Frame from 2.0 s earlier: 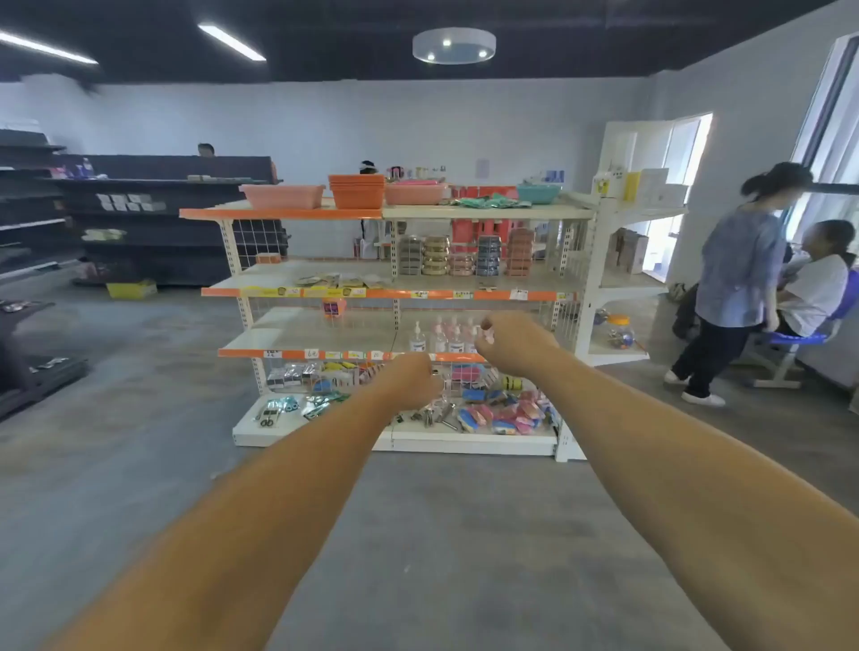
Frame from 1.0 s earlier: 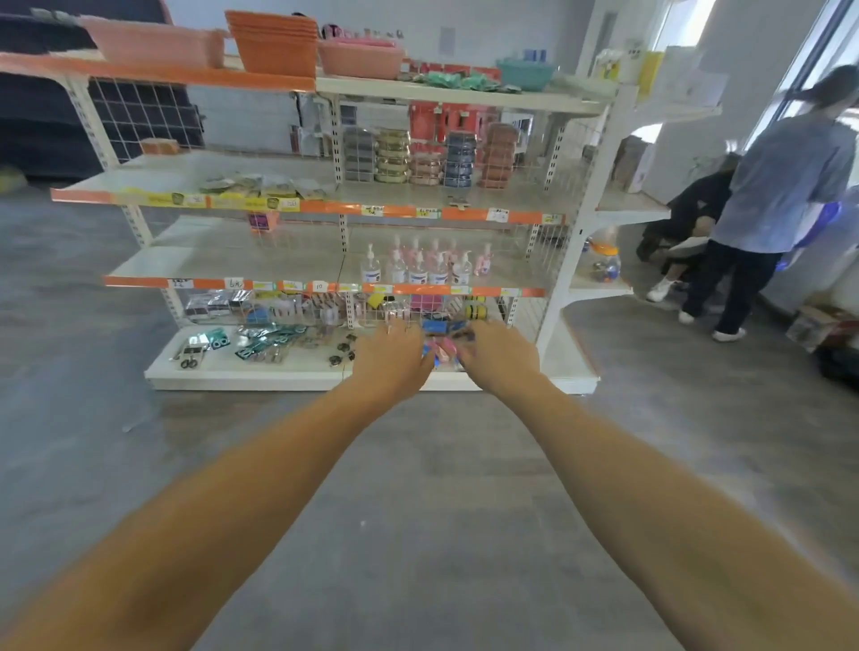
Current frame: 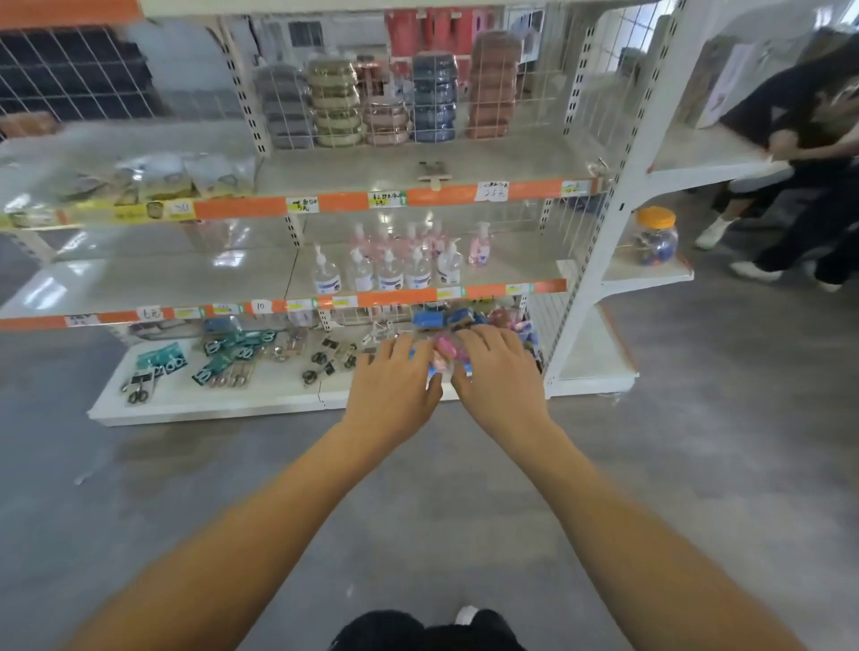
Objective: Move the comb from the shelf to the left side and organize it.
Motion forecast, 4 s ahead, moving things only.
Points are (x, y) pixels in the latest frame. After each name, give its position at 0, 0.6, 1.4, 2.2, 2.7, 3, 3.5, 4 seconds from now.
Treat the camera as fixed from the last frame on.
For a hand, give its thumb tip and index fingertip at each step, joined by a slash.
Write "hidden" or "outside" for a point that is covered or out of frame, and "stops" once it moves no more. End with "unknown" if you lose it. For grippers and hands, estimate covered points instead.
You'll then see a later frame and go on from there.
cream square paddle comb with cartoon print: (434, 173) (434, 173) (435, 173) (404, 186) (290, 195) (215, 233) (128, 277) (20, 270)
left hand: (431, 380)/(419, 354) (443, 234)/(434, 217) (412, 168)/(404, 157) (368, 166)/(352, 159) (277, 208)/(259, 206) (210, 261)/(192, 265) (128, 298)/(103, 303) (17, 291)/outside
right hand: (462, 371)/(465, 346) (462, 236)/(464, 218) (420, 153)/(433, 162) (388, 182)/(390, 173) (283, 200)/(276, 185) (215, 243)/(203, 229) (133, 284)/(115, 271) (26, 278)/(9, 268)

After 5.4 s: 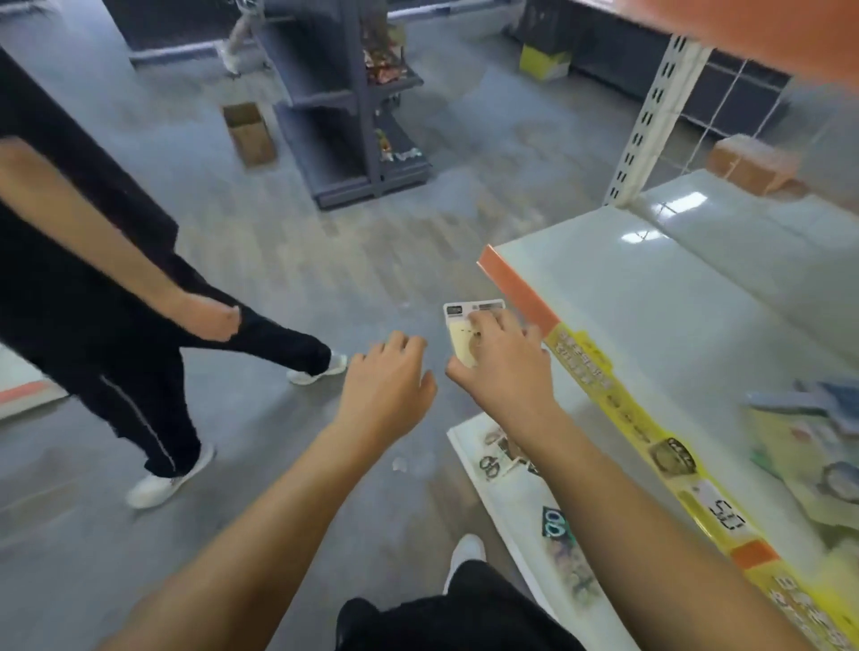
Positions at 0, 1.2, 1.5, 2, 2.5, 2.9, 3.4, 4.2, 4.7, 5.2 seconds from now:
cream square paddle comb with cartoon print: (478, 340) (619, 257) (607, 273) stops
left hand: (430, 368)/(419, 341) (575, 243)/(576, 234) (569, 238)/(570, 231) (628, 267)/(641, 253) (745, 421)/(776, 397) outside outside outside outside outside
right hand: (453, 358)/(474, 317) (595, 244)/(634, 231) (582, 257)/(618, 250) (649, 277)/(691, 276) (773, 435)/(830, 452) outside outside outside outside outside

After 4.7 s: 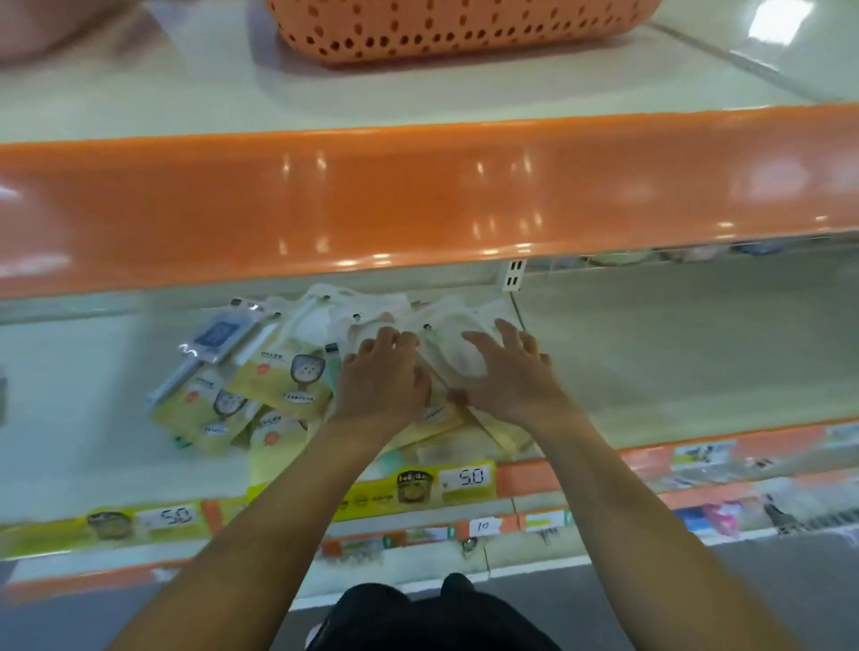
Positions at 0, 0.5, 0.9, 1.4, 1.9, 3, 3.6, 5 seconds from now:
green oval comb in yellow packet: (472, 369) (467, 375) (469, 372) (471, 374) (537, 365) (624, 363) (596, 363) (628, 364)
left hand: (421, 366)/(414, 340) (422, 384)/(405, 368) (413, 381)/(401, 365) (402, 388)/(395, 368) (472, 370)/(465, 351) (605, 362)/(589, 343) (563, 370)/(548, 348) (309, 396)/(297, 379)
right hand: (447, 387)/(466, 326) (458, 394)/(454, 347) (444, 390)/(452, 353) (447, 387)/(452, 358) (516, 366)/(525, 344) (619, 359)/(637, 344) (594, 360)/(612, 347) (353, 365)/(385, 317)

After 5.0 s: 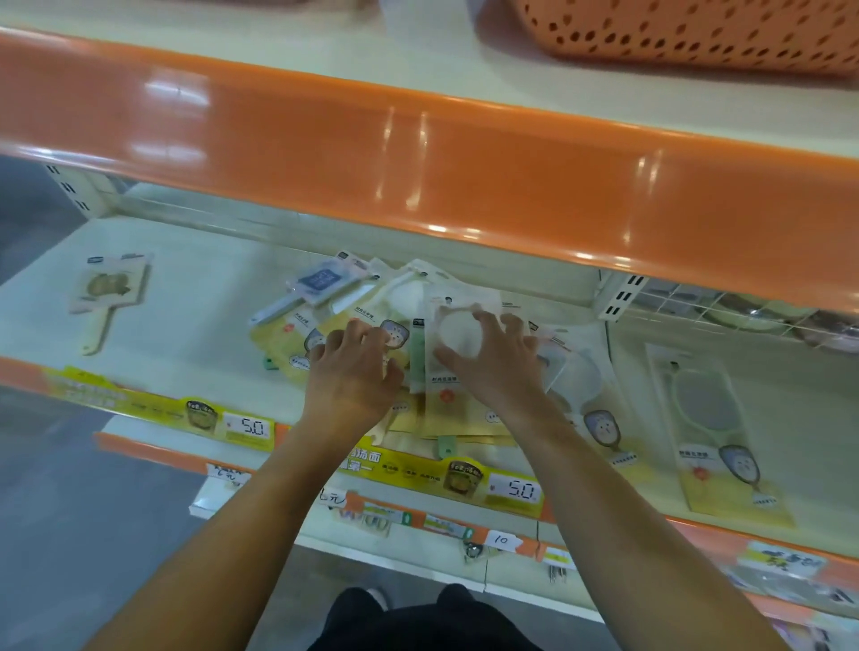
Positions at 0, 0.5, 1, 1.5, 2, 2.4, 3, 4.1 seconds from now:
pink round comb in yellow packet: (463, 360) (460, 356) (461, 356) (491, 350) (599, 368) (675, 398) (689, 422) (689, 423)
left hand: (392, 359)/(384, 340) (384, 342)/(380, 325) (389, 345)/(384, 333) (424, 354)/(417, 337) (532, 371)/(522, 354) (599, 384)/(588, 366) (611, 396)/(596, 376) (561, 395)/(550, 369)
right hand: (438, 344)/(478, 308) (421, 357)/(462, 316) (433, 358)/(459, 332) (483, 360)/(481, 340) (597, 368)/(599, 342) (667, 387)/(670, 361) (655, 414)/(671, 387) (631, 377)/(651, 349)

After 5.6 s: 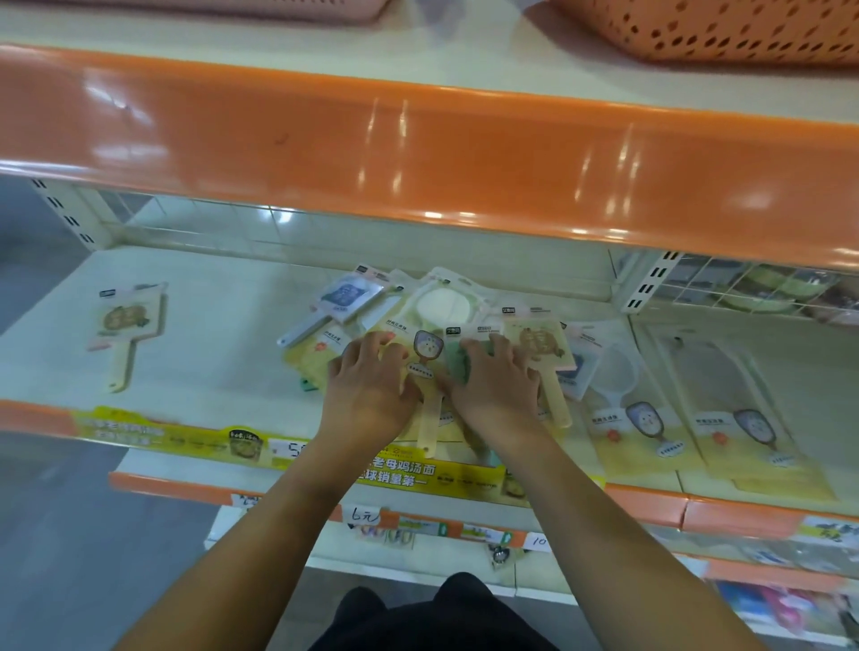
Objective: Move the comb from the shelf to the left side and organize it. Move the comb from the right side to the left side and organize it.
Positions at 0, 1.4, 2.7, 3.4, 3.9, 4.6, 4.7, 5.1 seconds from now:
green square paddle comb with cartoon print: (470, 365) (423, 363) (104, 381) (62, 332) (69, 341) stops
left hand: (410, 378)/(399, 359) (380, 408)/(362, 388) outside outside outside (86, 431)/(107, 395) (121, 446)/(145, 407) (313, 533)/(334, 484)
right hand: (438, 370)/(464, 339) (408, 383)/(412, 344) (35, 410)/(57, 370) (5, 353)/(25, 325) (3, 356)/(32, 333) (147, 430)/(173, 409) (183, 448)/(208, 422) (350, 536)/(378, 506)

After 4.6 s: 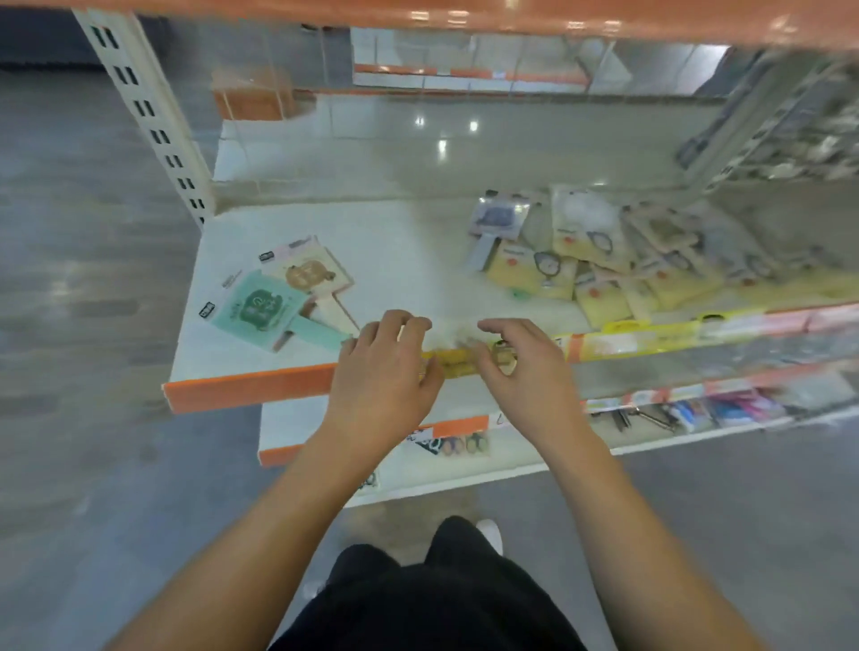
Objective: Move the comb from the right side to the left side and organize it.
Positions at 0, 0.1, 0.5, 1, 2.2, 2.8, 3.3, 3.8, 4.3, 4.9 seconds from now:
white round comb in yellow packet: (591, 228) (591, 228) (591, 228) (591, 228) (591, 228) (590, 220) (600, 226) (620, 231) (661, 248) (757, 270)
left hand: (432, 358)/(423, 327) (476, 360)/(467, 327) (666, 376)/(652, 344) (714, 359)/(695, 331) (604, 259)/(584, 243) (582, 250)/(560, 237) (580, 254)/(562, 240) (595, 259)/(578, 243) (618, 284)/(603, 267) (720, 301)/(706, 280)
right hand: (478, 345)/(479, 326) (518, 351)/(519, 328) (682, 374)/(682, 352) (735, 362)/(730, 342) (619, 242)/(623, 224) (562, 227)/(575, 213) (599, 227)/(591, 217) (610, 243)/(610, 233) (655, 262)/(655, 265) (756, 291)/(754, 282)

